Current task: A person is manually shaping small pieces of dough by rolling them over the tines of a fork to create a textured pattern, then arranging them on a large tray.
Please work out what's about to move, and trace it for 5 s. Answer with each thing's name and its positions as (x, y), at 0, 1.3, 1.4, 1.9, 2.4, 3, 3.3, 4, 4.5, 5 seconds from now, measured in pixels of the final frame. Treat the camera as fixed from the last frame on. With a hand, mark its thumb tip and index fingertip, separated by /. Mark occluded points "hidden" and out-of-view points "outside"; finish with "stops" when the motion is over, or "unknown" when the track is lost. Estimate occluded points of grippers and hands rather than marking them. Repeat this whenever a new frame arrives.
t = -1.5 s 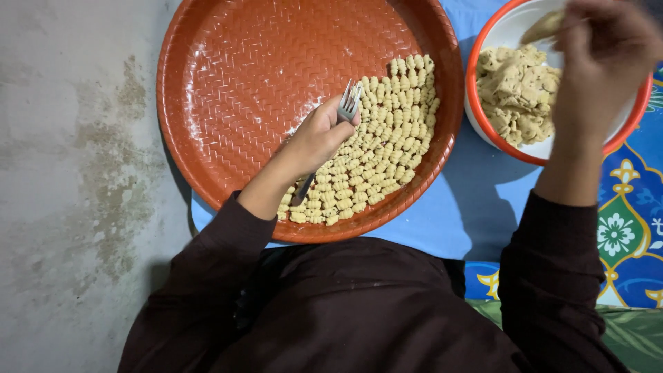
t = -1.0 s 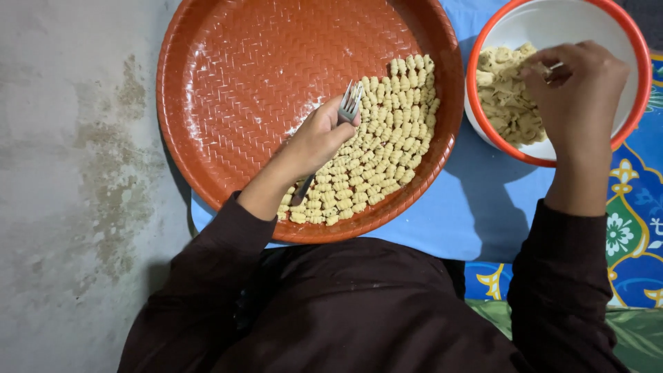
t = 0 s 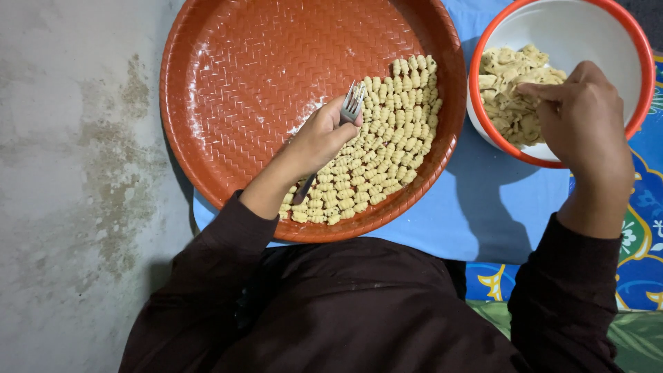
metal fork: (348, 113) (362, 127) (360, 128) (362, 134) (357, 124) (362, 119) (365, 119) (368, 130) (366, 125) (360, 131)
small dough piece: hidden (381, 113) (380, 118) (374, 126) (369, 121) (372, 118) (369, 124) (376, 133) (384, 119) (376, 125)
left hand: (357, 128)/(358, 126) (358, 131)/(375, 135) (355, 136)/(376, 124) (356, 141)/(380, 128) (366, 125)/(371, 142) (368, 125)/(364, 148) (368, 128)/(364, 152) (368, 140)/(369, 157) (373, 130)/(358, 157) (375, 134)/(347, 160)
right hand: (548, 96)/(532, 82) (392, 122)/(386, 113) (377, 125)/(371, 107) (371, 122)/(369, 127) (380, 120)/(369, 109) (376, 119)/(369, 111) (378, 114)/(376, 111) (378, 117)/(374, 119) (375, 118)/(374, 113) (386, 111)/(381, 106)

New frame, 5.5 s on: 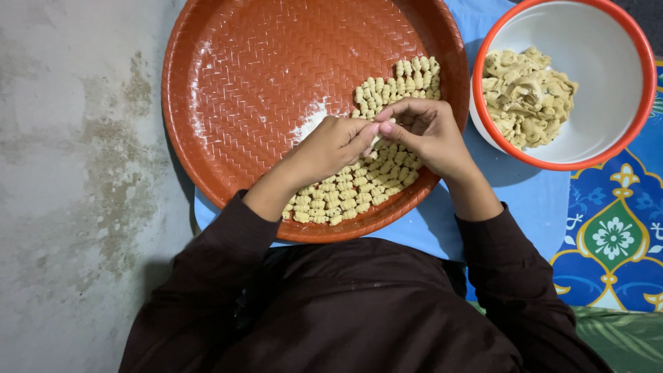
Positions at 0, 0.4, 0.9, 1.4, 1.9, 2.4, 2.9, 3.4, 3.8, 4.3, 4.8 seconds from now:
small dough piece: (380, 128) (384, 137) (377, 136) (383, 116) (384, 116) (379, 123) (379, 111) (380, 111) (384, 110) (386, 106) hidden
left hand: (376, 128)/(365, 160) (377, 135)/(358, 162) (371, 129)/(356, 155) (375, 128)/(367, 132) (375, 129)/(380, 125) (370, 132)/(376, 133) (359, 134)/(377, 123) stops
right hand: (383, 127)/(382, 118) (388, 121)/(386, 119) (509, 59)/(507, 56) (465, 87)/(469, 73) (379, 117)/(384, 116) (385, 110)/(382, 107) (371, 119)/(383, 100) (372, 112)/(380, 102) (380, 105)/(384, 97) (384, 102)/(387, 98) (393, 93)/(394, 92)

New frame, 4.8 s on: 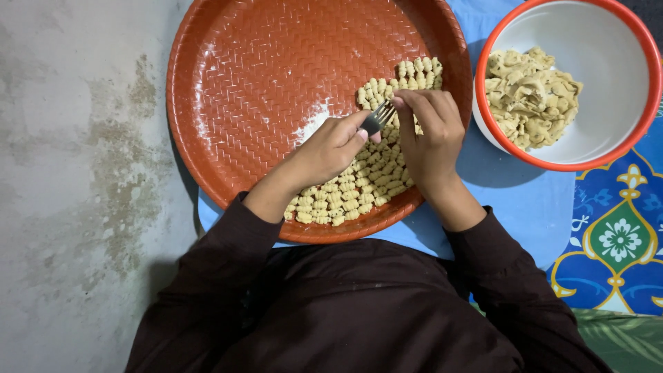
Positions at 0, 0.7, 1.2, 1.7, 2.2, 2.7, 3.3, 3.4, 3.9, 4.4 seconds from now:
metal fork: (372, 123) (375, 129) (365, 119) (335, 87) (334, 84) (341, 91) (347, 94) (347, 94) (368, 123) (360, 121)
small dough piece: hidden hidden hidden (398, 43) (394, 58) (391, 72) stops
small dough piece: hidden hidden hidden hidden hidden hidden (526, 75) (555, 58) (396, 108) (377, 114)
left hand: (360, 136)/(380, 123) (362, 136)/(383, 124) (357, 128)/(373, 133) (332, 101)/(348, 97) (332, 100)/(345, 98) (338, 105)/(353, 105) (343, 107)/(355, 110) (344, 106)/(354, 111) (364, 128)/(376, 131) (359, 126)/(373, 128)
right hand: (395, 94)/(396, 93) (398, 93)/(395, 97) (443, 80)/(432, 80) (396, 44)/(401, 25) (388, 59)/(384, 66) (480, 66)/(477, 44) (526, 68)/(528, 68) (543, 51)/(541, 49) (392, 102)/(389, 96) (375, 119)/(367, 113)

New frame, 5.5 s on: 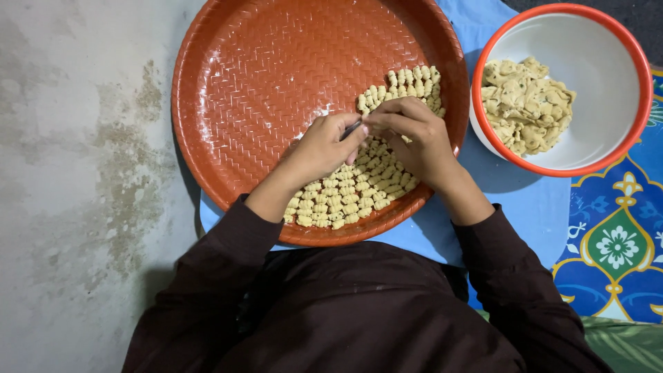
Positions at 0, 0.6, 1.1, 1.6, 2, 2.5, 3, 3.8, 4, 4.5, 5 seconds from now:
metal fork: (351, 128) (349, 128) (352, 131) (366, 125) (369, 124) (370, 129) (374, 139) (367, 133) (367, 132) (360, 128) (363, 134)
small dough piece: (375, 122) (380, 124) (380, 127) (386, 124) stops
left hand: (362, 129)/(364, 145) (365, 122)/(366, 142) (373, 125)/(369, 121) (371, 127)/(380, 139) (368, 130)/(372, 143) (373, 137)/(369, 150) (365, 131)/(379, 140) (361, 134)/(375, 140) (361, 134)/(375, 138) (373, 130)/(368, 151) (371, 139)/(373, 155)
right hand: (374, 125)/(371, 121) (373, 125)/(368, 114) (373, 129)/(371, 120) (375, 131)/(371, 115) (371, 135)/(373, 113) (382, 124)/(378, 120) (382, 119)/(381, 104) (377, 123)/(378, 108) (375, 125)/(376, 110) (377, 123)/(376, 112) (389, 122)/(386, 114)

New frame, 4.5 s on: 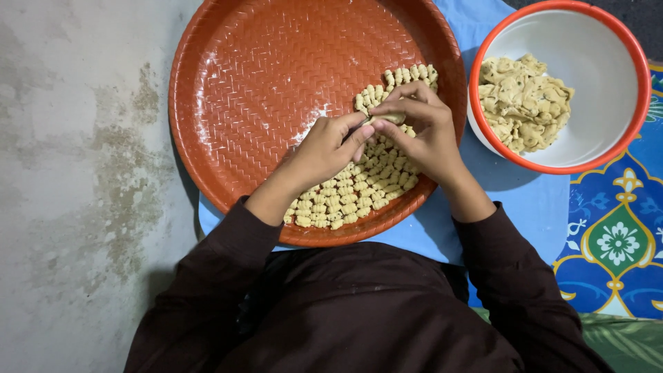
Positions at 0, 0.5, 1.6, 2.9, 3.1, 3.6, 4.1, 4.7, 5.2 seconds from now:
metal fork: (357, 126) (361, 132) (358, 129) (360, 132) (366, 129) (363, 137) (366, 145) (367, 168) (362, 143)
small dough piece: (385, 120) (388, 123) (383, 120) (383, 124) (386, 125) (385, 128) (384, 142) (386, 170) (380, 132)
left hand: (371, 129)/(366, 149) (369, 137)/(370, 153) (370, 132)/(374, 143) (369, 136)/(367, 161) (370, 139)/(367, 164) (378, 139)/(366, 168) (381, 150)/(364, 177) (384, 178)/(362, 197) (377, 152)/(376, 160)
right hand: (374, 121)/(373, 110) (386, 120)/(384, 112) (379, 122)/(379, 106) (374, 129)/(371, 114) (375, 129)/(374, 118) (381, 127)/(379, 121) (384, 133)/(379, 131) (402, 149)/(392, 150) (540, 99)/(543, 86)

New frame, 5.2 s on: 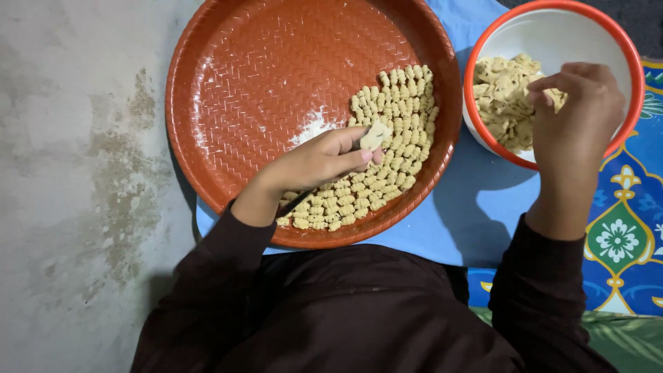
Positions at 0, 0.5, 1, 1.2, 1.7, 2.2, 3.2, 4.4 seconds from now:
left hand: (373, 155)/(372, 162) (373, 155)/(384, 164) (375, 145)/(379, 159) (370, 144)/(379, 153) (368, 150)/(369, 170) (372, 142)/(369, 170) (371, 149)/(367, 175) (363, 143)/(375, 163)
right hand: (535, 99)/(538, 87) (395, 152)/(376, 126) (385, 146)/(383, 126) (371, 152)/(371, 118) (369, 138)/(370, 133) (376, 129)/(377, 135) (380, 129)/(383, 130) (382, 129)/(382, 126)

